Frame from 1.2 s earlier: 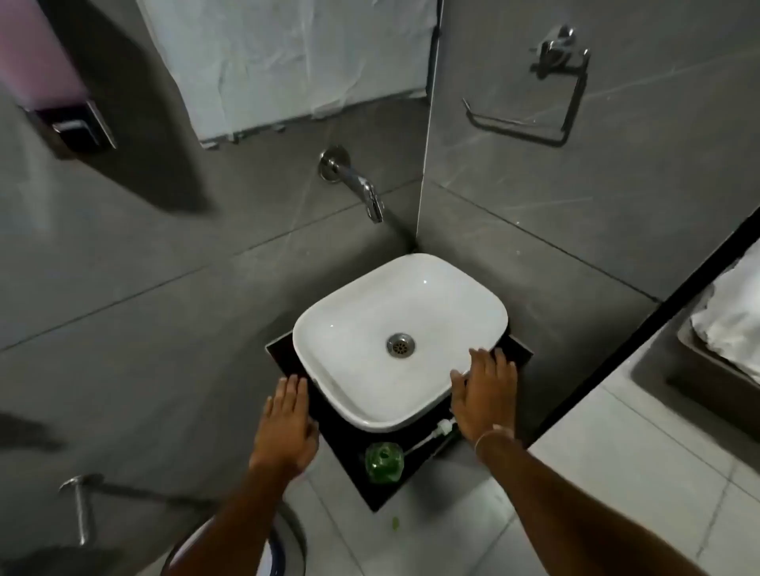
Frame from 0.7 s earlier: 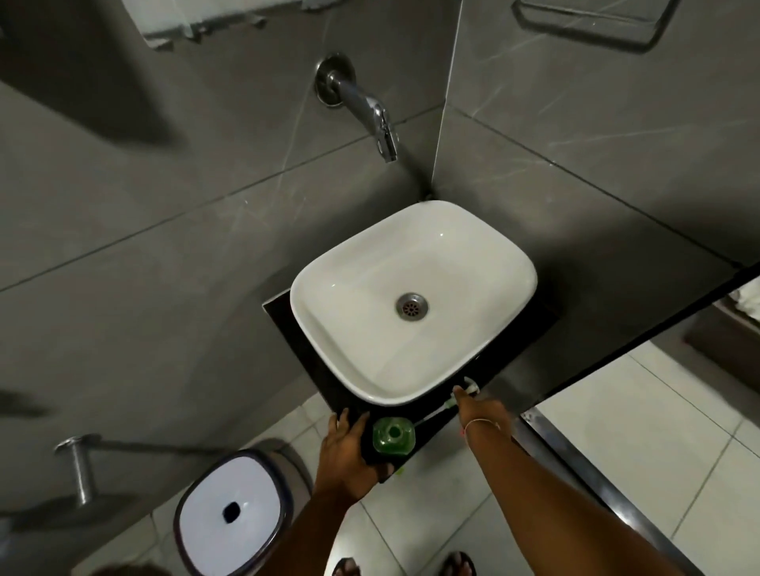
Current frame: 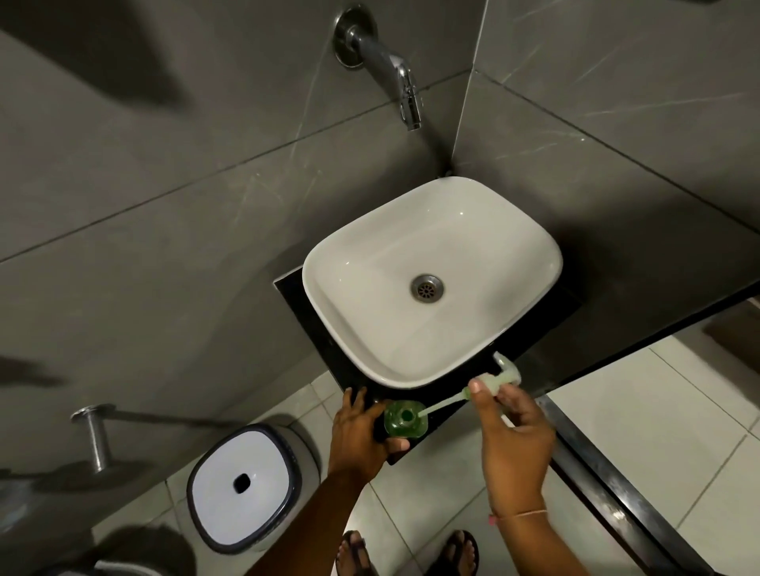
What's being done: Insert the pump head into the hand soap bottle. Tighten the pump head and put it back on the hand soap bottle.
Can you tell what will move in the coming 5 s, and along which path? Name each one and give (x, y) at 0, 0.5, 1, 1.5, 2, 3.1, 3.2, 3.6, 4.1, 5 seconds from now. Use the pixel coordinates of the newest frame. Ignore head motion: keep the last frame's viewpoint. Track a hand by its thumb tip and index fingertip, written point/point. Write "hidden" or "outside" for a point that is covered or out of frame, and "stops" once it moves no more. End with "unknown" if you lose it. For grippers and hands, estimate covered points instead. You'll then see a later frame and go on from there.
white pump head with tube: (487, 384) (442, 388) (405, 410) (406, 408) (410, 415) (407, 410) (411, 412) (410, 415) (407, 415) (403, 417)
left hand: (410, 442)/(394, 400) (407, 441)/(392, 396) (405, 440)/(390, 399) (400, 436)/(389, 397) (397, 436)/(388, 397) (403, 437)/(388, 396) (399, 436)/(387, 395) (393, 435)/(386, 395) (400, 437)/(387, 397) (404, 437)/(388, 395)
right hand: (475, 387)/(484, 386) (428, 395)/(447, 387) (394, 423)/(411, 410) (389, 422)/(411, 413) (379, 420)/(412, 415) (395, 426)/(412, 410) (388, 424)/(417, 415) (384, 422)/(410, 411) (391, 427)/(406, 403) (409, 425)/(412, 391)

